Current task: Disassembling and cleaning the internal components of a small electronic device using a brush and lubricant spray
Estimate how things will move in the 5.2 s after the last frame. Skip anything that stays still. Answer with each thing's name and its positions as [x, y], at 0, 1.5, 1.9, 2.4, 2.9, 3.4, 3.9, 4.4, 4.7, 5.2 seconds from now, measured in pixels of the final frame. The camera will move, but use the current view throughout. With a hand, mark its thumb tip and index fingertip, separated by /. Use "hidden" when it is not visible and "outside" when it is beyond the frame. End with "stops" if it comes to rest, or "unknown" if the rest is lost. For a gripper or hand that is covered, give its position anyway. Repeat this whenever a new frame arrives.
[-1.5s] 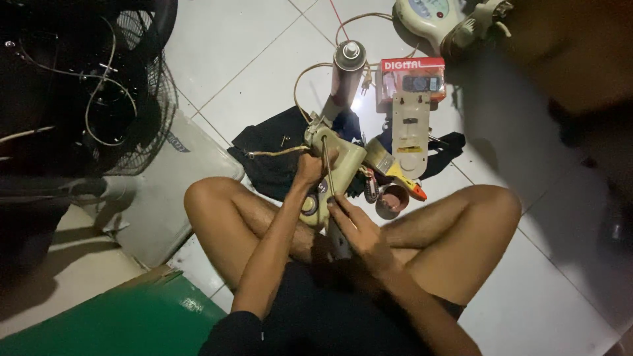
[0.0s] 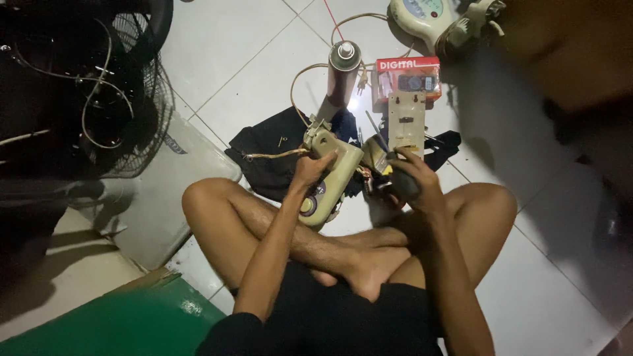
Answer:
beige plastic fan base housing with dial: [331, 178] [327, 190] [335, 185] [312, 158] [301, 162] [295, 161] [288, 162] [289, 169] stops
long black-handled screwdriver: [393, 160] [392, 153] [392, 153] [392, 153] [392, 150] [427, 133] [485, 204] [489, 204] [476, 202] [423, 139]
small beige plastic hinge bracket: [315, 131] [320, 135] [324, 141] [389, 153] [386, 157] [381, 157] [371, 157] [366, 167] [366, 168] [349, 138]
left hand: [340, 157]/[327, 158] [333, 165]/[325, 163] [340, 158]/[326, 148] [362, 151]/[380, 124] [357, 144]/[375, 131] [356, 146]/[369, 134] [350, 159]/[358, 138] [350, 166]/[356, 149] [349, 165]/[355, 148] [320, 157]/[339, 117]
right hand: [390, 176]/[390, 161] [334, 143]/[335, 141] [544, 235]/[522, 229] [547, 263]/[557, 261] [394, 171]/[406, 159] [414, 150]/[429, 141] [488, 230]/[497, 207] [459, 234]/[470, 211] [453, 229]/[463, 207] [404, 158]/[414, 146]

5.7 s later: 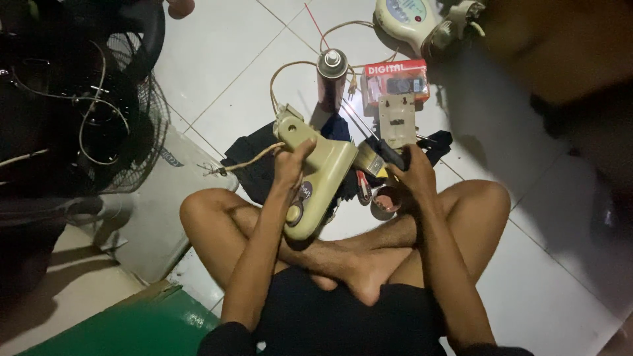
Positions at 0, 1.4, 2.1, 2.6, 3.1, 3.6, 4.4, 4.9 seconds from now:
beige plastic fan base housing with dial: [318, 178] [317, 179] [328, 184] [330, 196] [332, 196] [332, 193] [335, 200] [334, 200]
long black-handled screwdriver: [377, 140] [349, 140] [349, 140] [349, 140] [349, 140] hidden hidden hidden
paintbrush with yellow and orange handle: [373, 162] [366, 173] [323, 180] [342, 171] [339, 190] [328, 157] [370, 184] hidden
small beige plastic hinge bracket: [286, 114] [280, 129] [308, 136] [317, 131] hidden hidden [355, 130] [355, 130]
left hand: [318, 147]/[307, 142] [310, 152]/[302, 137] [331, 163]/[323, 161] [330, 168]/[324, 167] [339, 165]/[326, 167] [348, 166]/[338, 161] [351, 161]/[342, 144] [351, 166]/[346, 144]
right hand: [389, 169]/[402, 152] [402, 206]/[403, 191] [374, 163]/[385, 154] [355, 144]/[359, 138] [358, 162]/[363, 151] [346, 127]/[345, 121] [366, 137]/[376, 139] [403, 155]/[403, 145]

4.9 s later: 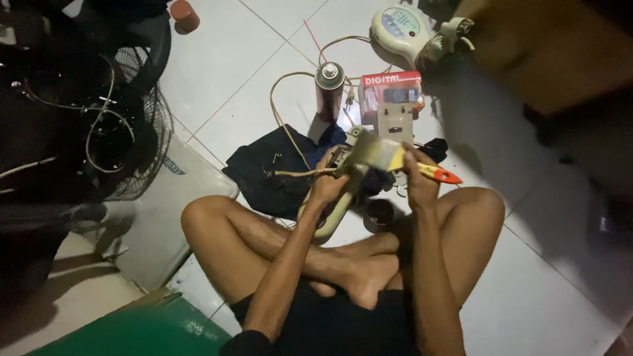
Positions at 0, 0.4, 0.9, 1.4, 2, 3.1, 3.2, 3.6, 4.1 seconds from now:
beige plastic fan base housing with dial: [336, 200] [303, 177] [301, 178] [308, 183] [304, 184] [309, 155] [310, 159] [304, 165] [305, 171]
paintbrush with yellow and orange handle: [404, 161] [400, 145] [391, 126] [412, 140] [387, 137] [418, 168] [407, 170] [403, 170] [391, 169]
left hand: [353, 166]/[348, 145] [342, 177]/[339, 137] [341, 172]/[331, 132] [349, 168]/[323, 136] [347, 171]/[323, 140] [281, 135]/[283, 118] [277, 137]/[286, 121] [271, 136]/[279, 128] [273, 137]/[280, 130]
right hand: [403, 154]/[403, 145] [388, 138]/[392, 130] [379, 119]/[383, 117] [406, 131]/[406, 127] [382, 131]/[384, 132] [423, 166]/[426, 166] [414, 162]/[415, 167] [413, 166]/[436, 168] [403, 158]/[410, 155]

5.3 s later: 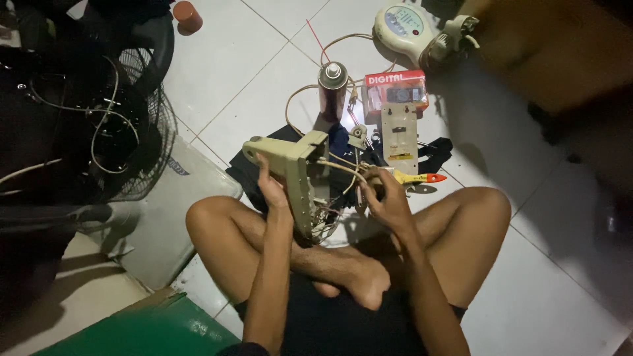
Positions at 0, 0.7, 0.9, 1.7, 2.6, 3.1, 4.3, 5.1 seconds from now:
beige plastic fan base housing with dial: [297, 176] [309, 174] [303, 176] [317, 171] [314, 176] stops
small beige plastic hinge bracket: [357, 136] [357, 136] [357, 136] [357, 136] [356, 147] [372, 176] [367, 196] [358, 141]
left hand: [267, 144]/[259, 144] [270, 152]/[264, 150] [264, 149]/[256, 161] [319, 151]/[296, 145] [325, 158]/[294, 144] [351, 192]/[333, 167] [361, 198]/[370, 192] [320, 164]/[288, 150]
right hand: [361, 187]/[362, 177] [339, 173]/[343, 160] [346, 177]/[344, 168] [371, 146]/[374, 136] [362, 148]/[364, 135] [380, 189]/[385, 165] [370, 218]/[382, 183] [356, 153]/[359, 133]

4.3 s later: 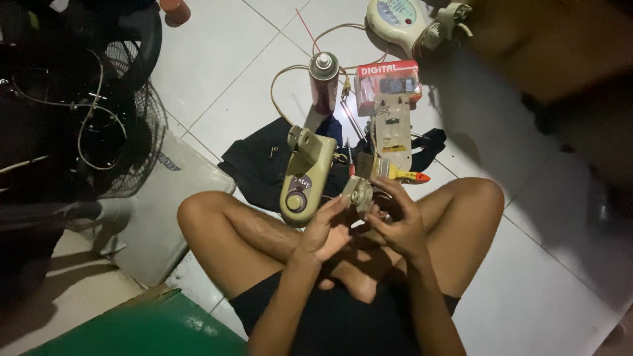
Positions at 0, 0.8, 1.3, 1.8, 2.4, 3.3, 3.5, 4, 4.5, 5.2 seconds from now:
beige plastic fan base housing with dial: [307, 176] [307, 176] [301, 168] [301, 168] [300, 168] [305, 173] [307, 172] [310, 162] [311, 183] [317, 195]
small beige plastic hinge bracket: [358, 195] [350, 138] [297, 130] [292, 132] [295, 127] [296, 130] [297, 129] [287, 120] [299, 117] [307, 132]
left hand: [352, 196]/[362, 190] [311, 162]/[278, 147] [316, 156]/[298, 137] [313, 157]/[292, 135] [302, 146]/[292, 130] [296, 157]/[293, 135] [297, 157]/[296, 139] [306, 141]/[286, 129] [309, 142]/[299, 123] [318, 153]/[309, 135]
right hand: [362, 216]/[373, 180] [346, 151]/[349, 130] [297, 120]/[295, 123] [296, 127]/[295, 137] [301, 120]/[303, 127] [302, 138]/[305, 133] [301, 138]/[301, 139] [296, 117]/[286, 111] [314, 118]/[302, 115] [320, 130]/[311, 130]

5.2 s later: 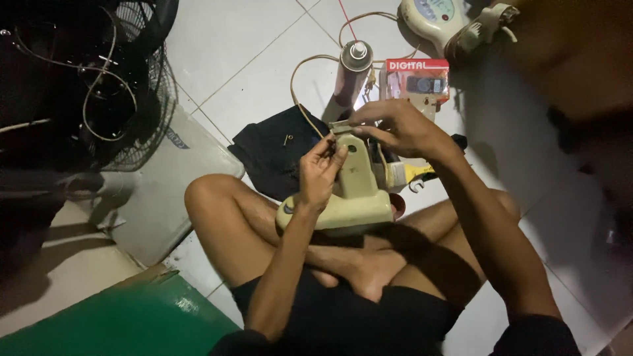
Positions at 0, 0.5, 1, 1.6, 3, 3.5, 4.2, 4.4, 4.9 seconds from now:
beige plastic fan base housing with dial: [348, 196] [347, 196] [346, 191] [335, 180] [320, 171] stops
small beige plastic hinge bracket: [342, 128] [343, 128] [340, 125] [347, 143] [348, 139] [353, 130] [364, 120] [358, 126] [356, 133]
left hand: [348, 151]/[340, 131] [347, 149]/[331, 119] [347, 145]/[322, 112] [355, 161]/[325, 123] [346, 158]/[341, 133] [349, 150]/[342, 128] [350, 152]/[341, 125] [350, 151]/[336, 124] [348, 150]/[336, 138]
right hand: [358, 129]/[348, 126] [360, 129]/[347, 125] [374, 130]/[357, 122] [376, 143]/[375, 141] [359, 137]/[356, 122] [363, 138]/[362, 117] [368, 137]/[371, 109] [365, 140]/[364, 115] [362, 140]/[362, 126]

